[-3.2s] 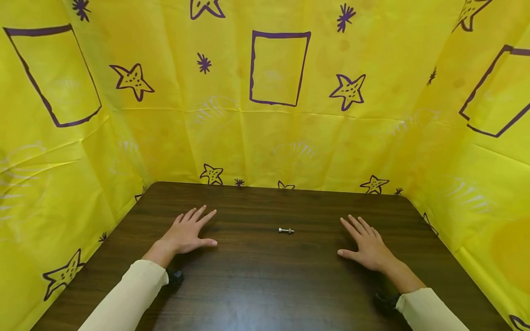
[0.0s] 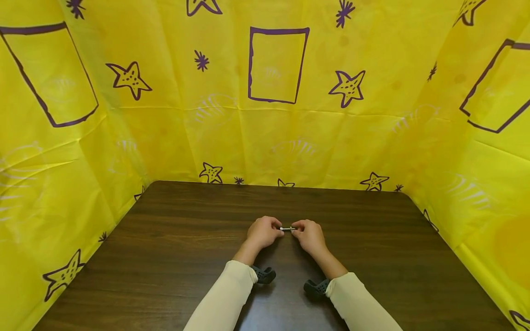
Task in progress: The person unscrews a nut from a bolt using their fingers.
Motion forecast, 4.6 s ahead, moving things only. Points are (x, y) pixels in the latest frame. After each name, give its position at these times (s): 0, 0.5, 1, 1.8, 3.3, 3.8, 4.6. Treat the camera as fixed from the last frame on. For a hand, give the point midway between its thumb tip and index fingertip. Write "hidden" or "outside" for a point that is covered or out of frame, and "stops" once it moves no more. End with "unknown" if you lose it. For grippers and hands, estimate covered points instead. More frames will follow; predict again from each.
silver metal bolt: (286, 229) (286, 229) (285, 228) (285, 222) (285, 214) stops
small metal nut: (291, 229) (292, 230) (290, 228) (288, 226) (291, 214) stops
left hand: (280, 232) (280, 232) (278, 229) (279, 220) (279, 215) stops
right hand: (289, 231) (290, 232) (289, 231) (286, 229) (290, 216) stops

